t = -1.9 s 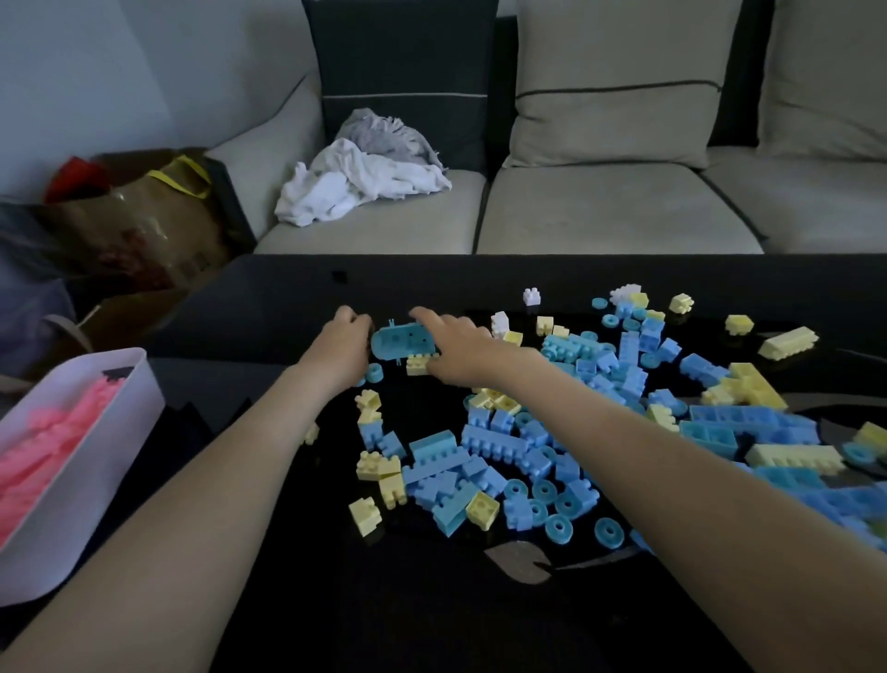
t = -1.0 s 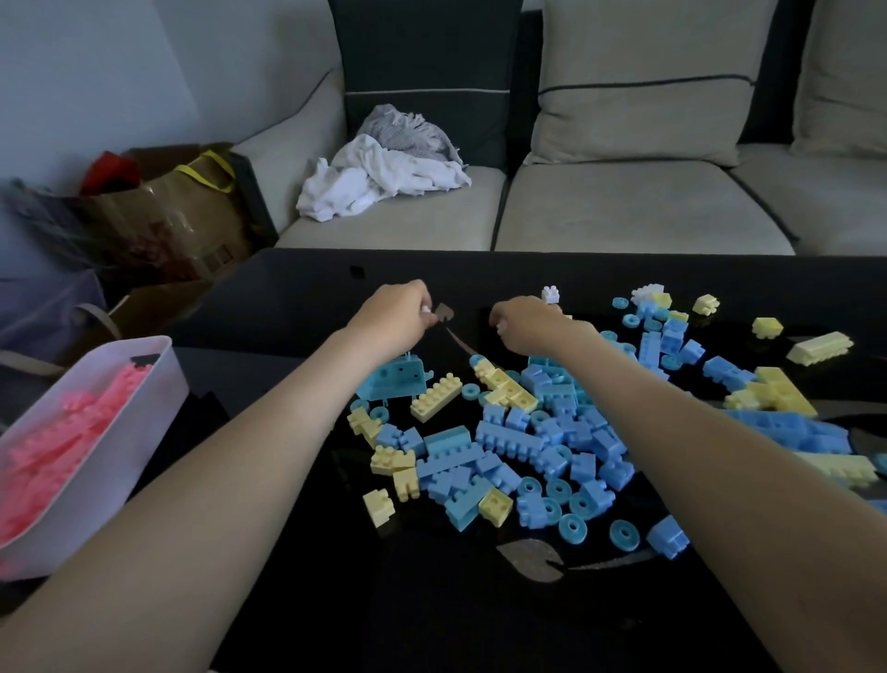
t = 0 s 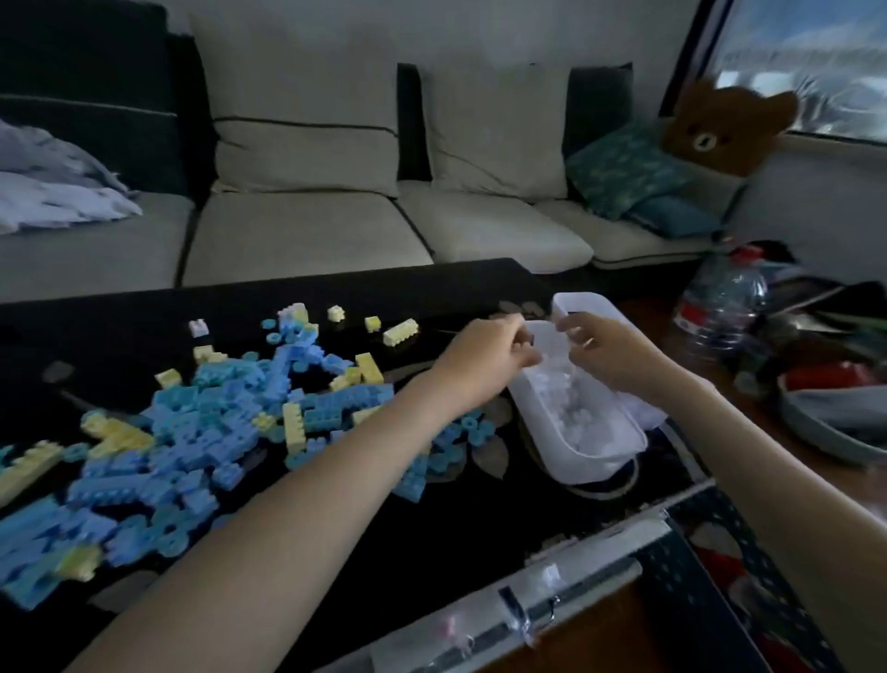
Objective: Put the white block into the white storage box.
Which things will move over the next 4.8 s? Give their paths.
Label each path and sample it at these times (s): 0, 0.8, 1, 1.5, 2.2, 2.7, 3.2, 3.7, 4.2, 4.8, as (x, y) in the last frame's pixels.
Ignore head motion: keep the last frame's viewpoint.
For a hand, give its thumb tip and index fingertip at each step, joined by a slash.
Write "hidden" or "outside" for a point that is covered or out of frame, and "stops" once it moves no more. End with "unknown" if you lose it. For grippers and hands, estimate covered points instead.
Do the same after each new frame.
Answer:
white storage box of white blocks: (575, 405) (575, 405) (575, 405) (575, 405) (575, 405) (567, 400) (559, 403) (451, 372) outside outside
small white block: (290, 312) (290, 312) (290, 312) (286, 318) (468, 315) hidden hidden hidden hidden hidden
left hand: (537, 349)/(525, 344) (332, 327)/(332, 310) (245, 322)/(262, 294) (219, 341)/(220, 322) (382, 316)/(387, 310) (575, 405)/(554, 361) (543, 432)/(528, 447) (413, 399)/(411, 416) outside outside
right hand: (574, 348)/(554, 327) (390, 341)/(362, 308) (345, 314)/(325, 288) (296, 319)/(285, 307) (465, 309)/(480, 321) (608, 412)/(598, 377) (617, 431)/(640, 336) (516, 395)/(515, 414) (111, 491)/(88, 534) outside

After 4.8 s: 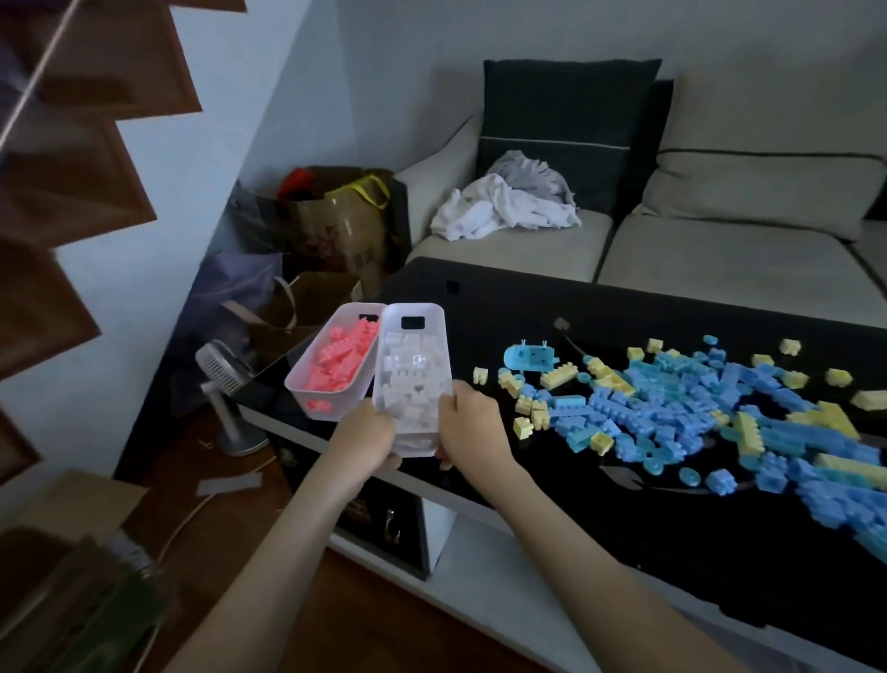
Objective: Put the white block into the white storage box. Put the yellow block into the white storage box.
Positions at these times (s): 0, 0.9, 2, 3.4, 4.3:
left hand: (380, 418)/(378, 412) (366, 406)/(369, 404) (731, 430)/(761, 398) outside outside
right hand: (451, 398)/(441, 411) (394, 418)/(397, 396) (737, 413)/(710, 404) outside outside

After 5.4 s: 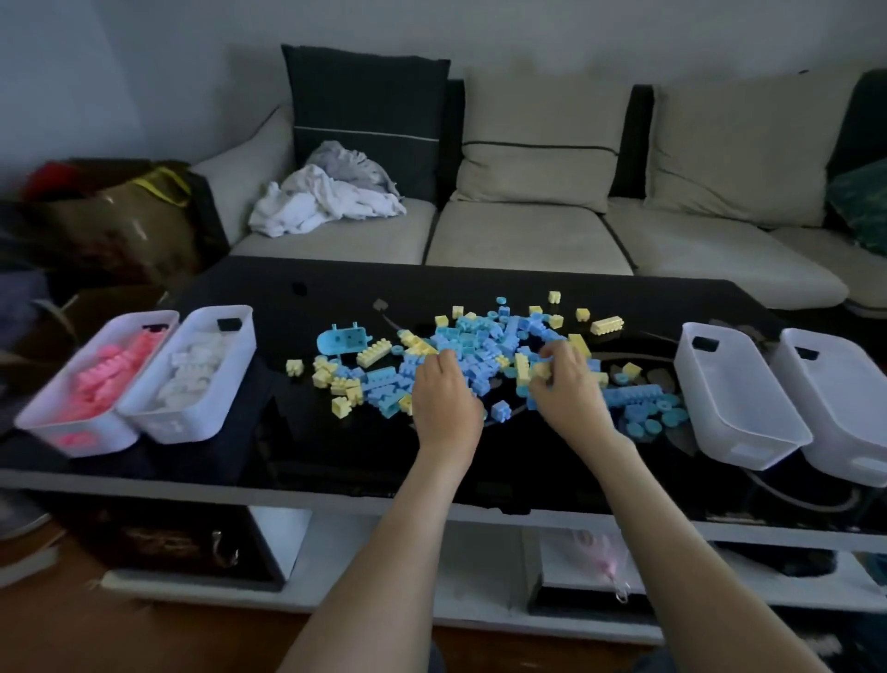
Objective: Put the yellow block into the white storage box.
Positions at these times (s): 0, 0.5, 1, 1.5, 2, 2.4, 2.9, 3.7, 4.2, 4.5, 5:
square yellow block: (406, 404) (405, 403) (403, 409) (473, 377) (748, 414) (746, 418) stops
small yellow block: (341, 407) (374, 388) (409, 369) (445, 349) (700, 375) hidden hidden hidden hidden hidden hidden
long yellow block: (584, 378) (584, 378) (584, 378) (584, 378) (584, 378) (584, 378) hidden hidden hidden hidden (563, 345)
left hand: (454, 385)/(450, 349) (352, 413)/(357, 374) (366, 394)/(355, 383) (449, 346)/(442, 349) (702, 375)/(696, 382) (770, 393)/(777, 382) (631, 374)/(628, 345) (589, 382)/(572, 361) (570, 378)/(582, 375) (566, 366)/(574, 357) (570, 336)/(563, 335)
right hand: (538, 374)/(541, 352) (399, 411)/(405, 404) (399, 402)/(412, 388) (468, 373)/(478, 375) (751, 414)/(760, 410) (763, 423)/(774, 388) (685, 376)/(683, 331) (638, 388)/(619, 372) (632, 386)/(618, 381) (633, 375)/(620, 373) (628, 352)/(619, 347)

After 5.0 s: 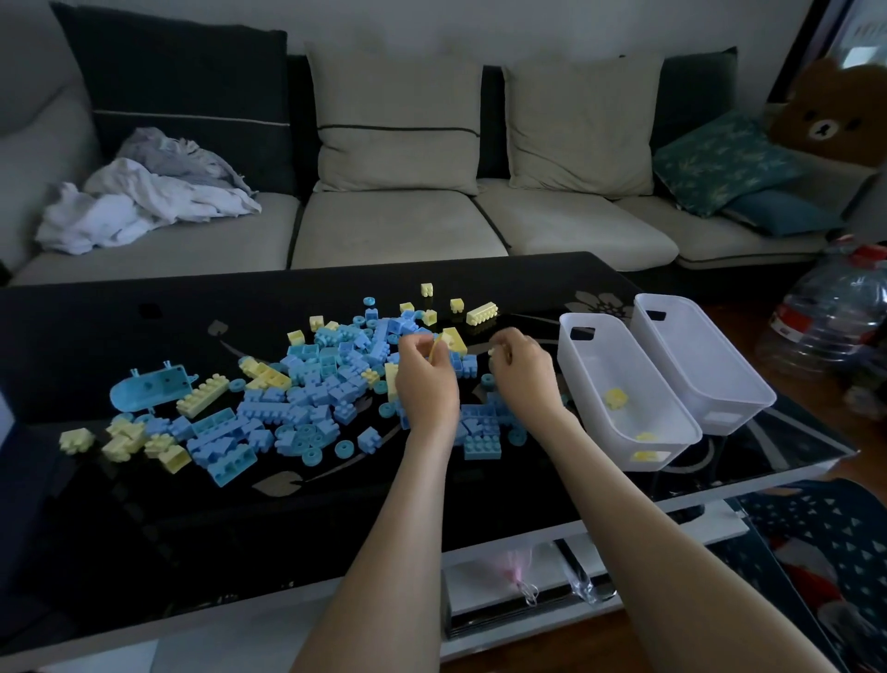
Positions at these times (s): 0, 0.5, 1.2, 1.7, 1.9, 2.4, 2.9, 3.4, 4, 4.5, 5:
long yellow block: (432, 348) (506, 330) hidden hidden hidden hidden hidden hidden hidden hidden hidden
long yellow block: (392, 380) (392, 380) (392, 380) (394, 372) (396, 369) (400, 362) (492, 329) (602, 338) (588, 360) (616, 356) (621, 392)
yellow block: (455, 340) (455, 340) (455, 340) (450, 333) (450, 337) (459, 336) (550, 311) hidden hidden hidden hidden
left hand: (438, 337)/(432, 337) (493, 326)/(499, 333) (451, 383)/(435, 362) (403, 386)/(404, 387) (386, 387)/(396, 383) (384, 379)/(390, 355) (484, 335)/(485, 326) (600, 347)/(590, 337) (516, 349)/(529, 343) (561, 355)/(568, 353) (429, 356)/(425, 323)
right hand: (501, 344)/(492, 340) (504, 332)/(496, 332) (535, 348)/(536, 306) (435, 344)/(439, 335) (443, 348)/(445, 347) (461, 350)/(458, 365) (575, 316)/(555, 313) (608, 318)/(593, 324) (593, 328)/(585, 340) (620, 305)/(635, 327) (466, 357)/(441, 326)

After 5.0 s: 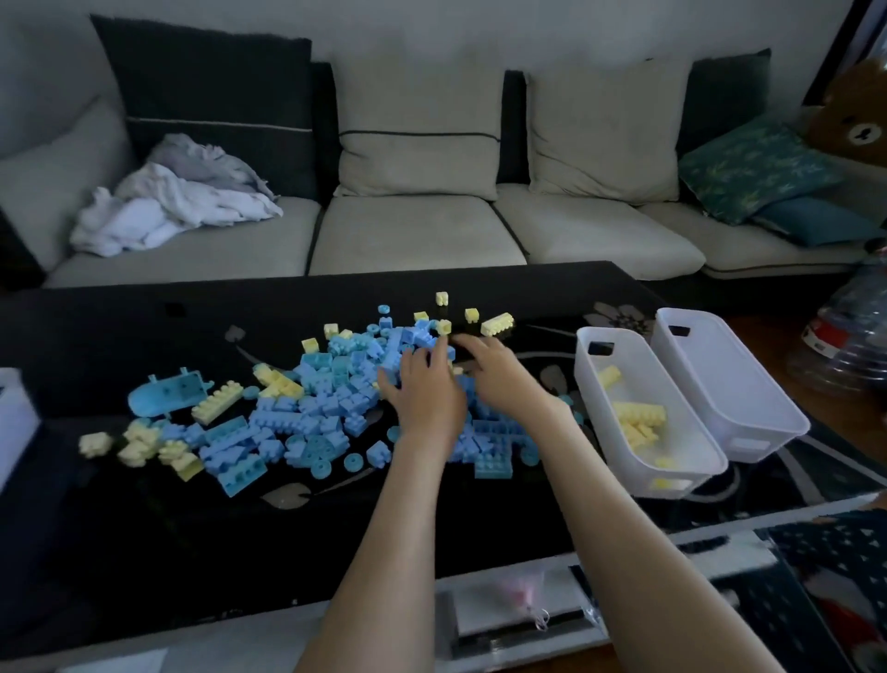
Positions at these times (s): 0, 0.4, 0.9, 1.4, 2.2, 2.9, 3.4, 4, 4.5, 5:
left hand: (440, 368)/(437, 333) (406, 392)/(416, 362) (376, 373)/(372, 338) (393, 378)/(403, 363) (410, 379)/(404, 382) (421, 388)/(394, 410) (453, 322)/(444, 328) (555, 353)/(555, 343) (352, 360)/(361, 355) (141, 481)/(105, 414)
right hand: (478, 370)/(453, 337) (471, 379)/(434, 366) (458, 385)/(453, 380) (458, 375)/(426, 353) (467, 359)/(461, 353) (457, 353)/(455, 360) (462, 322)/(442, 333) (606, 342)/(617, 352) (463, 329)/(467, 304) (188, 456)/(159, 415)

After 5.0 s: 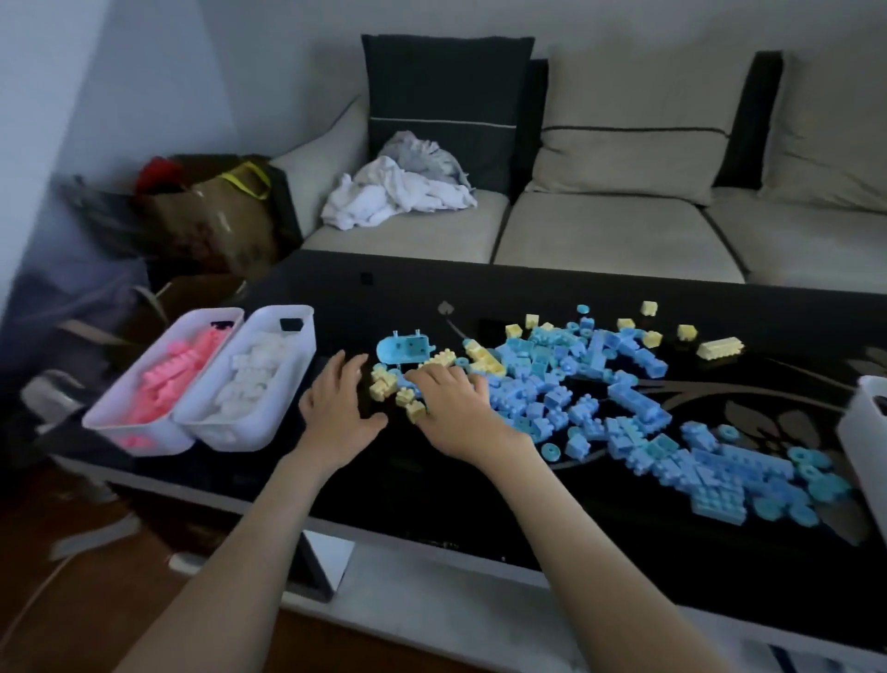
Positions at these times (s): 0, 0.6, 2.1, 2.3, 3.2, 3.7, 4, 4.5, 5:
handful of yellow blocks: (395, 391) (380, 396) (435, 375) (474, 367) outside outside outside outside outside
left hand: (381, 414)/(365, 356) (389, 400)/(374, 385) (401, 391)/(409, 375) (455, 363)/(467, 350) outside outside outside outside (822, 386)/(825, 360)
right hand: (423, 405)/(405, 365) (406, 400)/(396, 390) (454, 354)/(441, 350) (482, 353)/(467, 352) outside outside outside outside (840, 383)/(823, 358)

